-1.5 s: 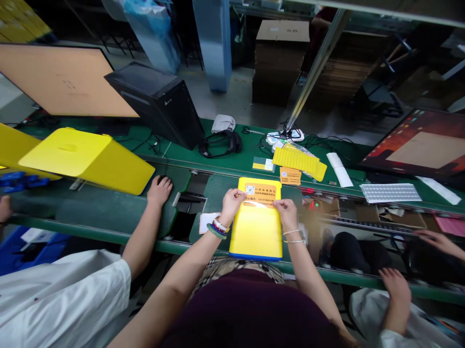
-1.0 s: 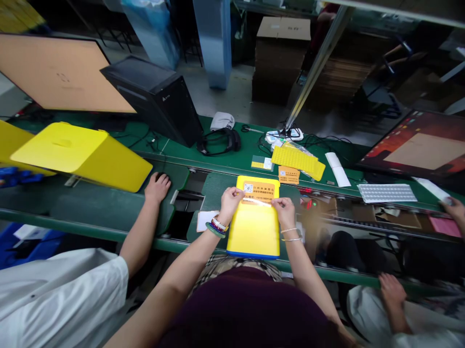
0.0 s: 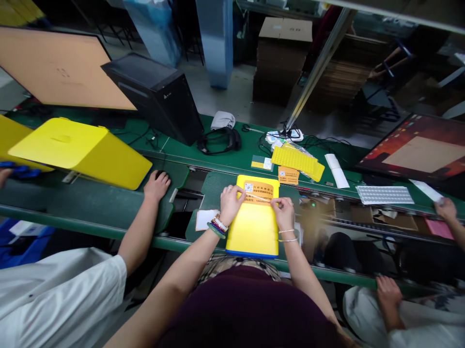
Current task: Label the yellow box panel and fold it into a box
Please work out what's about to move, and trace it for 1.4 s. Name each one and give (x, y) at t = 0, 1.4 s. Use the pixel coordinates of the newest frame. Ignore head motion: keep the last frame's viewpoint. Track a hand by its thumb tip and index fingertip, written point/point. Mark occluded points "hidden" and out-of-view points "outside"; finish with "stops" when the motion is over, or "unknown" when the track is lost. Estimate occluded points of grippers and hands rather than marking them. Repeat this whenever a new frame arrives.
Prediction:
yellow box with blue base: (254, 217) (251, 202)
left hand: (244, 193)/(243, 195) (242, 215)/(239, 197)
right hand: (273, 200)/(272, 203) (264, 178)/(270, 181)

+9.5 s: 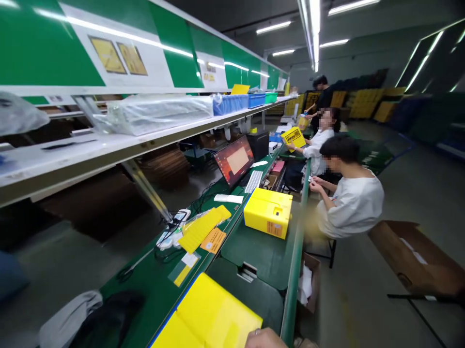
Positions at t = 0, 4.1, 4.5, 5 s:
yellow box with blue base: (207, 319) (219, 320) (247, 325) (254, 338)
right hand: outside (251, 334)/(249, 340) (274, 265)/(270, 263) unknown

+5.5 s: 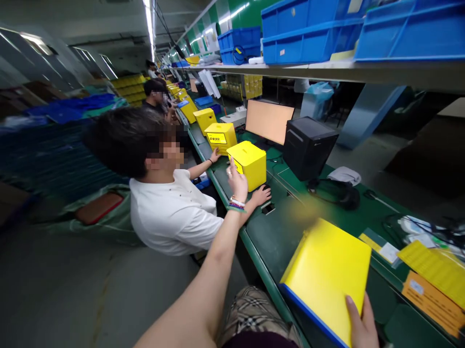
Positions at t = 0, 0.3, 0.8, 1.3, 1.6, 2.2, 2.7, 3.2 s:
yellow box with blue base: (327, 280) (327, 283) (324, 267) (310, 262) (308, 266) (314, 262) (315, 265) (317, 259)
right hand: (348, 296)/(361, 296) (348, 293)/(360, 295) (371, 311)/(357, 295) (341, 293)/(339, 287) (330, 243)/(331, 230) (266, 293)/(262, 289) (349, 290)/(338, 289) (421, 288)/(410, 285)

